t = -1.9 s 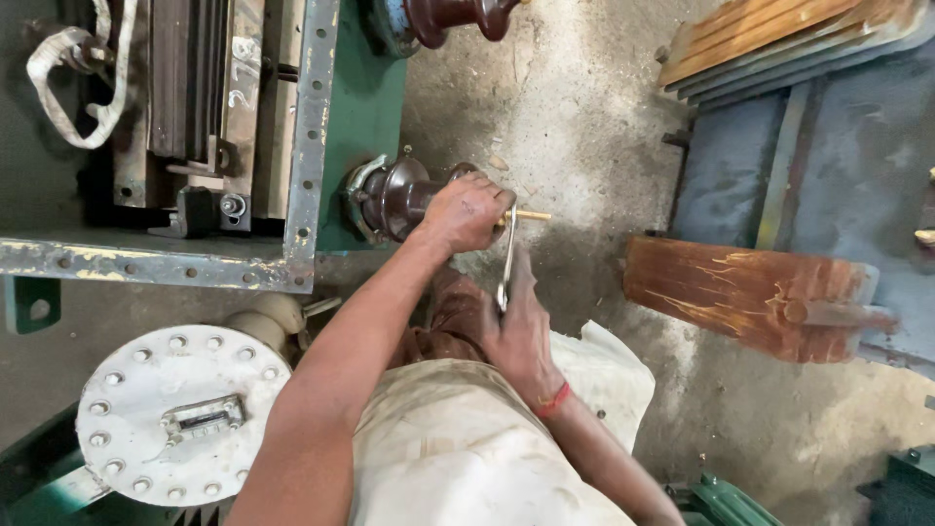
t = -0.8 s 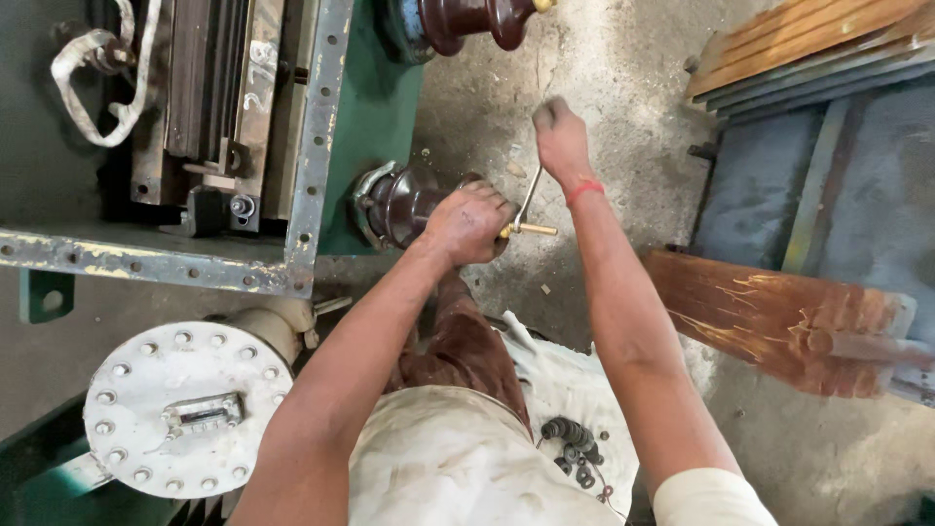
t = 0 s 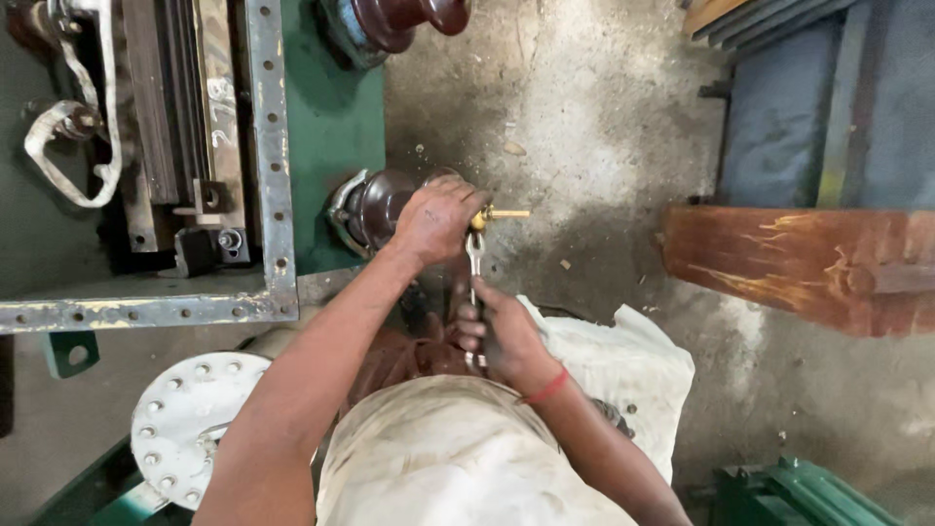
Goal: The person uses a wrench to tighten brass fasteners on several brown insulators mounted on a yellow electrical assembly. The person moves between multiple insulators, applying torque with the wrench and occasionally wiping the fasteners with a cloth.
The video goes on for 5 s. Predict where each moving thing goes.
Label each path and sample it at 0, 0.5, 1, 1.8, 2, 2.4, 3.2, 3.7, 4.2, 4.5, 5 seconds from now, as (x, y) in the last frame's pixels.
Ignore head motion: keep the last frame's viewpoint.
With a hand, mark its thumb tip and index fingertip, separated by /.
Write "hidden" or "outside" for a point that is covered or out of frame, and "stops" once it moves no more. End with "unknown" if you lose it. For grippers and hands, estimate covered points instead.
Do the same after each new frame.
silver open-ended wrench: (476, 297) (522, 204) (478, 278) (510, 264) (483, 284) (523, 225) (513, 292) (518, 205) (476, 269) (509, 292) (628, 274)
brass hex nut: (488, 213) (497, 231) (495, 222) (498, 224) (494, 221) (497, 234) (495, 227) (496, 234) (493, 224) stops
left hand: (472, 227)/(489, 198) (482, 253)/(497, 217) (477, 243)/(496, 207) (479, 247)/(499, 208) (474, 243)/(495, 208) (481, 248)/(498, 213) (480, 249)/(497, 213) (483, 255)/(494, 219) (471, 248)/(495, 206) (481, 233)/(490, 199) (481, 238)/(483, 209)
right hand: (486, 272)/(471, 291) (519, 221)/(534, 204) (481, 273)/(473, 287) (506, 216)/(490, 221) (491, 270)/(482, 285) (522, 225)/(545, 224) (518, 269)/(513, 306) (511, 220)/(533, 200) (472, 248)/(471, 258) (514, 282)/(501, 294) (611, 260)/(609, 271)

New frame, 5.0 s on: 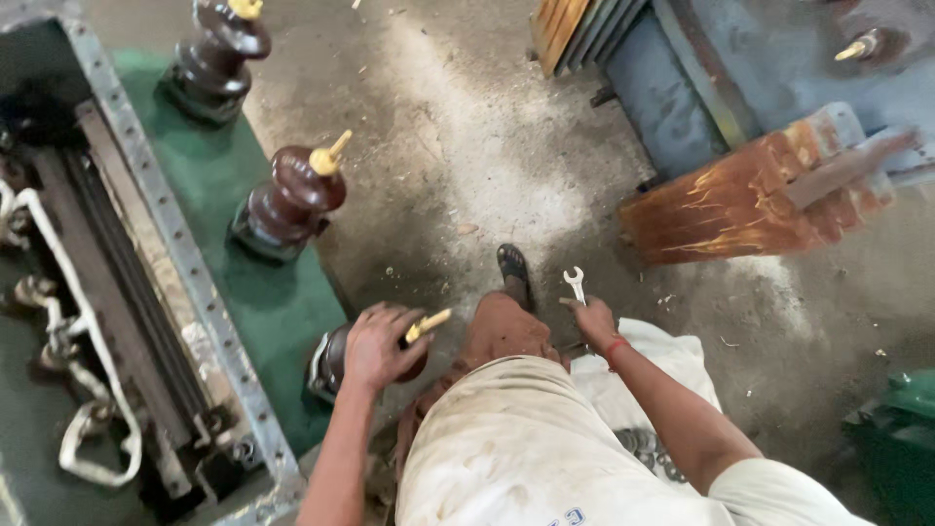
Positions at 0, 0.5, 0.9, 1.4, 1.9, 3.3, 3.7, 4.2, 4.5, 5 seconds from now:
silver open-ended wrench: (581, 297) (607, 211) outside outside outside outside outside outside outside outside
left hand: (427, 340)/(417, 315) (441, 303)/(432, 290) (443, 152)/(438, 147) outside outside outside outside outside outside outside
right hand: (559, 294)/(567, 302) (600, 215)/(609, 222) outside outside outside outside outside outside outside outside

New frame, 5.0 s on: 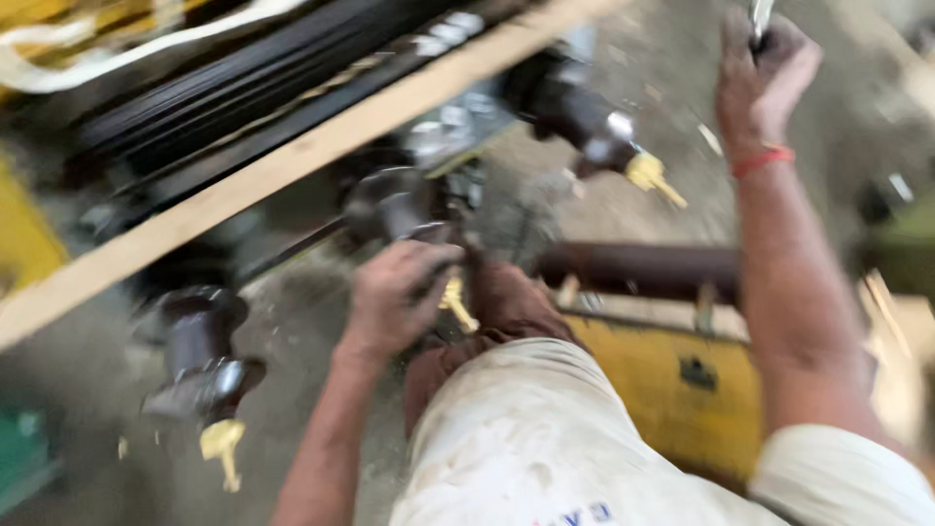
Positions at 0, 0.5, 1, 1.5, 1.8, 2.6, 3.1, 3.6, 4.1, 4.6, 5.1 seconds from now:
silver open-ended wrench: (760, 23) (696, 214) (669, 214) (671, 213) (668, 202) (651, 201) (655, 198) stops
brass hex nut: (671, 194) (692, 195) (688, 200) (666, 197) (658, 189) (656, 187) (656, 187) (659, 184) (647, 178) stops
left hand: (456, 270)/(463, 250) (633, 196)/(684, 154) (613, 205)/(646, 188) (615, 196)/(631, 184) (612, 197)/(642, 177) (614, 189)/(644, 175) (611, 190)/(643, 171) (614, 191)/(653, 169) (619, 188)/(643, 165) (623, 189)/(657, 163) (620, 191)/(650, 167)
right hand: (740, 17)/(747, 31) (675, 198)/(686, 199) (652, 213)/(675, 202) (653, 204)/(652, 226) (657, 189)/(650, 210) (646, 190)/(657, 190) (644, 186)/(657, 188) (657, 173)/(664, 186) (650, 172)/(655, 187) (649, 174)/(648, 199) (651, 170)/(650, 187)

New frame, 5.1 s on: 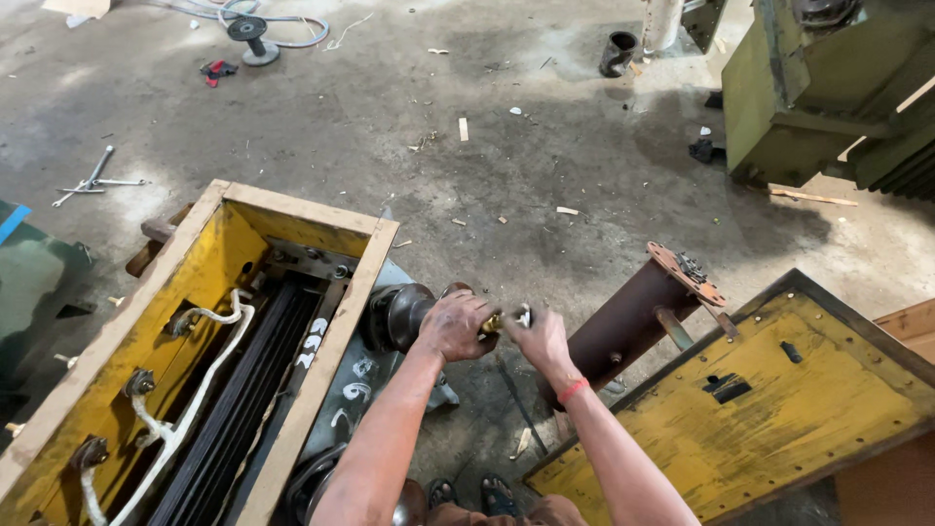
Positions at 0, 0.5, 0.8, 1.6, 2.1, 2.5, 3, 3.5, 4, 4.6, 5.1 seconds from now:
silver open-ended wrench: (526, 320) (523, 322) (526, 319) (527, 319) (521, 321) (519, 327) (512, 324) (545, 429) (531, 325) (485, 432) (530, 328)
brass hex nut: (497, 321) (496, 322) (493, 321) (493, 319) (492, 321) (495, 320) (491, 319) (499, 333) (498, 344) stops
left hand: (494, 339)/(498, 309) (491, 335)/(492, 317) (493, 337)/(496, 307) (494, 335)/(494, 310) (492, 337)/(489, 312) (492, 337)/(491, 314) (487, 340)/(479, 327) (491, 352)/(504, 320) (487, 364)/(498, 329) stops
right hand: (499, 312)/(513, 317) (499, 311)/(514, 315) (499, 313)/(510, 316) (497, 315)/(515, 313) (497, 313)/(511, 292) (491, 317)/(504, 289) (491, 316)/(499, 288) (537, 400)/(551, 391) (523, 329)/(533, 326) (486, 397)/(472, 399) (512, 337)/(513, 335)

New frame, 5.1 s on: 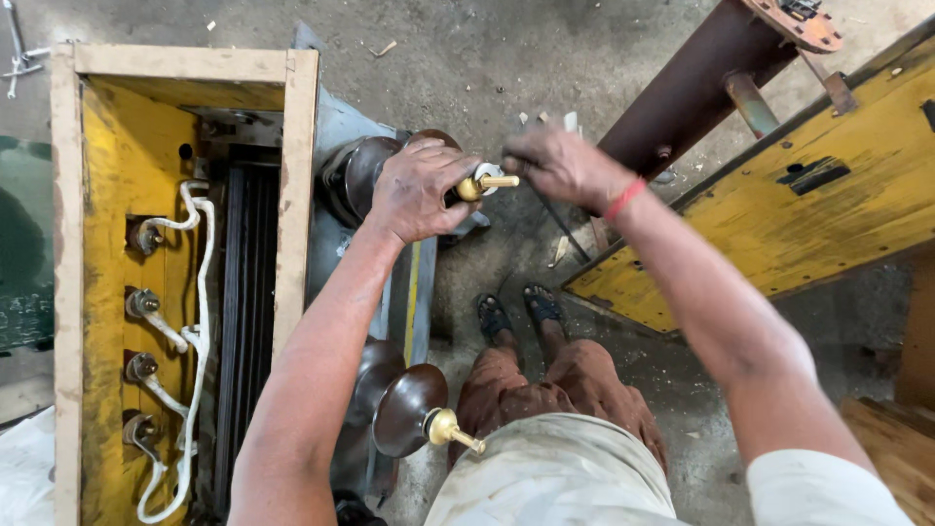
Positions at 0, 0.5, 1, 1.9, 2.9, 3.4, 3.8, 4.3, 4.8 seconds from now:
silver open-ended wrench: (523, 152) (543, 217) (512, 231) (463, 249) (455, 263) (515, 150) (461, 264) (507, 133) (485, 280)
right hand: (499, 170)/(503, 165) (521, 203)/(516, 214) (490, 183)/(480, 198) (473, 205)/(459, 217) (474, 230)/(458, 236) (495, 175)/(509, 174) (471, 233)/(458, 247) (487, 168)/(504, 158) (493, 232)/(482, 252)

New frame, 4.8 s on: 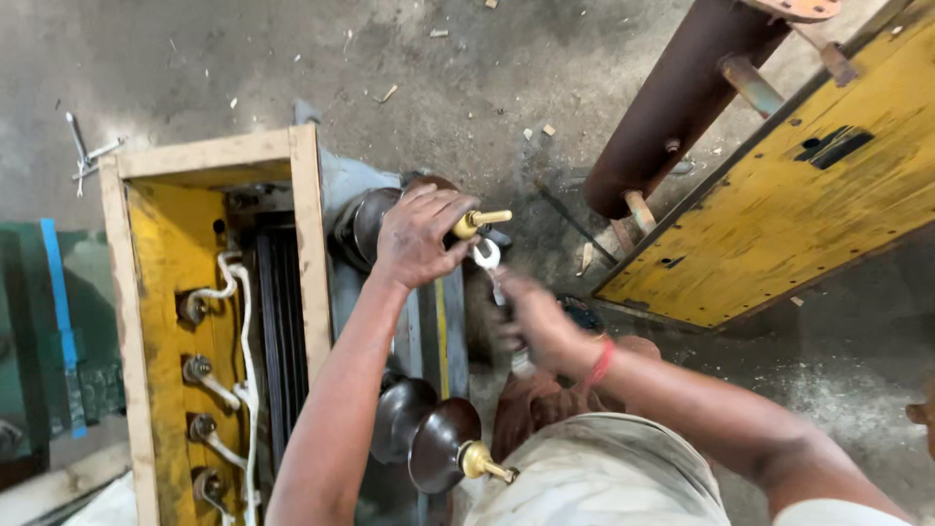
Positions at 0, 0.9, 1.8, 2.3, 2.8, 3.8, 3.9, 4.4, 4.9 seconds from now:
silver open-ended wrench: (504, 304) (459, 277) (507, 263) (527, 218) (476, 284) (504, 259) (468, 283) (513, 192) (456, 280)
right hand: (505, 257)/(497, 278) (474, 251)/(462, 272) (475, 215)/(470, 237) (503, 211)/(516, 218) (466, 226)/(457, 242) (488, 215)/(483, 239) (487, 249)/(473, 270) (502, 208)/(520, 205) (460, 251)/(459, 269)

